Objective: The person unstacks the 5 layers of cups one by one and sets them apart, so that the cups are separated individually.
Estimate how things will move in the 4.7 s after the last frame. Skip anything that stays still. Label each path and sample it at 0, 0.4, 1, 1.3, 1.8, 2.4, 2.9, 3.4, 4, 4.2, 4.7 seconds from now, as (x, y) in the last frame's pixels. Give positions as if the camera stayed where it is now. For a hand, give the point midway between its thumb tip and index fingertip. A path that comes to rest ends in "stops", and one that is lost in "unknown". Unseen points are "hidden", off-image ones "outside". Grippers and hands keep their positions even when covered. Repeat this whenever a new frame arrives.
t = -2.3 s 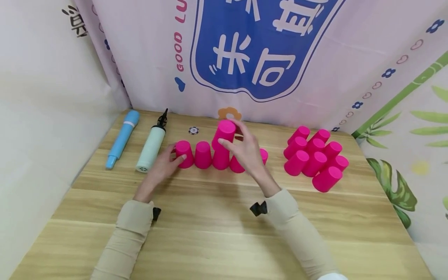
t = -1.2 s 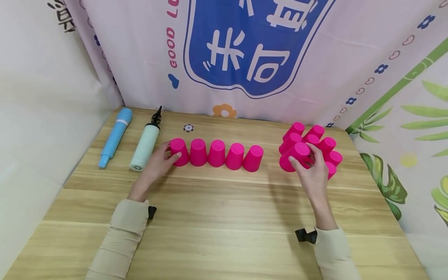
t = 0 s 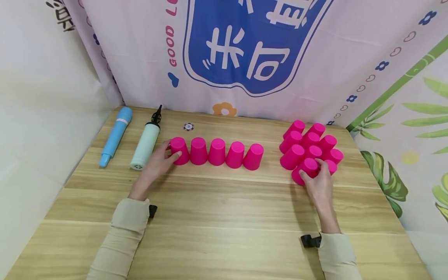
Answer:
pink plastic cup: (253, 156) (253, 156) (253, 156) (255, 157) (253, 155) (272, 136) (275, 134) (277, 134) (281, 129) stops
right hand: (302, 165) (303, 165) (274, 151) (250, 149) (248, 148) (266, 127) (269, 126) (272, 126) (243, 132) (230, 145) (234, 148)

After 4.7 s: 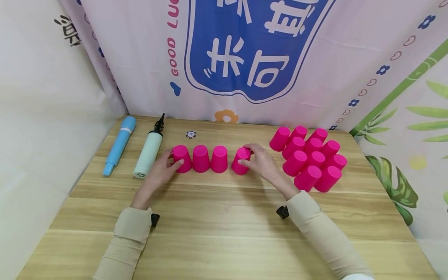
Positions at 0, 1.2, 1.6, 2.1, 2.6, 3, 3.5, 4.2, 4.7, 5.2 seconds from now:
pink plastic cup: (242, 161) (278, 150) stops
pink plastic cup: (219, 159) (219, 159) (219, 159) (219, 159) (219, 159) (219, 159) (228, 159) (272, 158) (276, 164) (277, 164)
right hand: (236, 154) (272, 143) (271, 142) (273, 140) (225, 149) (214, 153) (222, 154) (267, 152) (272, 157) (274, 157)

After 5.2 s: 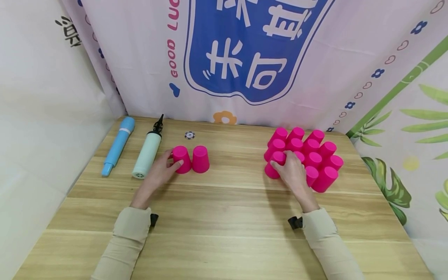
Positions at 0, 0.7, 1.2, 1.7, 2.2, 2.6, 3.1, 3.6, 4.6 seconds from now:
pink plastic cup: (200, 159) (200, 159) (200, 159) (221, 166) (267, 178) (283, 182) (287, 182) (286, 181) hidden
right hand: (271, 158) (223, 153) (194, 153) (215, 161) (262, 173) (279, 178) (282, 177) (283, 178) unknown

